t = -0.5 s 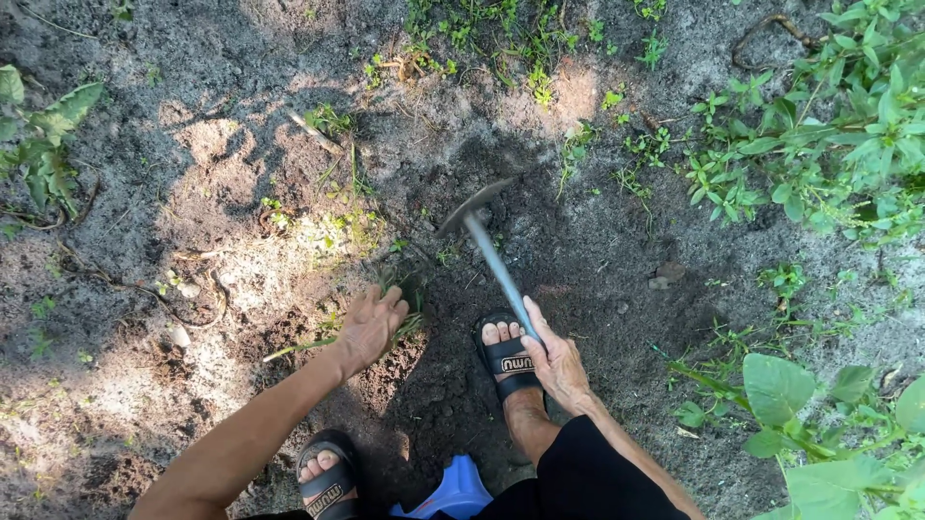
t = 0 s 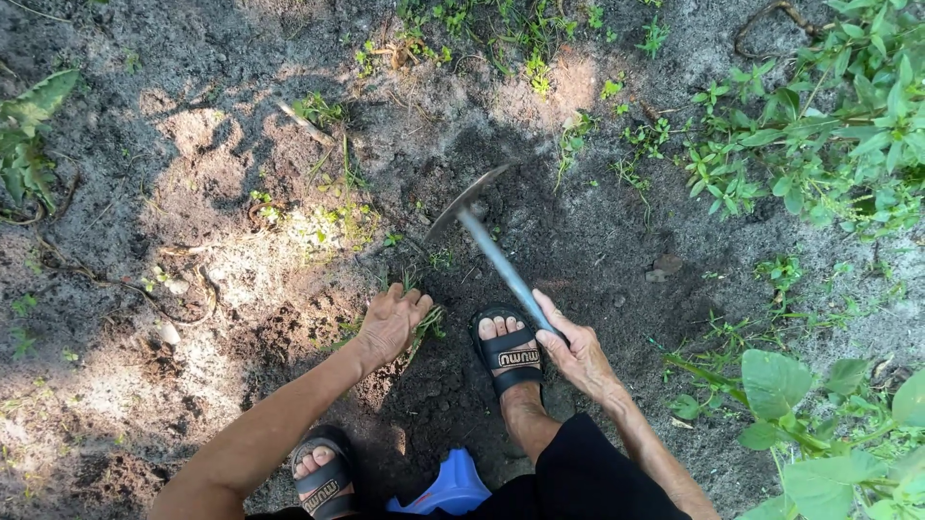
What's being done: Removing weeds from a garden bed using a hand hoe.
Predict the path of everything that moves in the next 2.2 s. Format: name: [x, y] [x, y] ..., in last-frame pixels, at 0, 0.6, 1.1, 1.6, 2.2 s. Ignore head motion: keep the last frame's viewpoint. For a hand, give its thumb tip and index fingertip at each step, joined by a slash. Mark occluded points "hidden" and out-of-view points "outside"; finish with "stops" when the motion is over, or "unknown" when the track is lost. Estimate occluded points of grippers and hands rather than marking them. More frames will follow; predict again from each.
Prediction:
metal hand hoe: [491, 254] [545, 222] [579, 230] [531, 246] [523, 242]
bunch of green weeds: [422, 318] [424, 308] [422, 309] [466, 277] [381, 322]
left hand: [403, 315]/[417, 311] [402, 305]/[418, 302] [402, 307]/[421, 297] [446, 277]/[460, 248] [371, 298]/[380, 298]
right hand: [541, 331]/[537, 291] [584, 308]/[582, 270] [611, 315]/[609, 279] [573, 324]/[571, 287] [561, 319]/[560, 282]

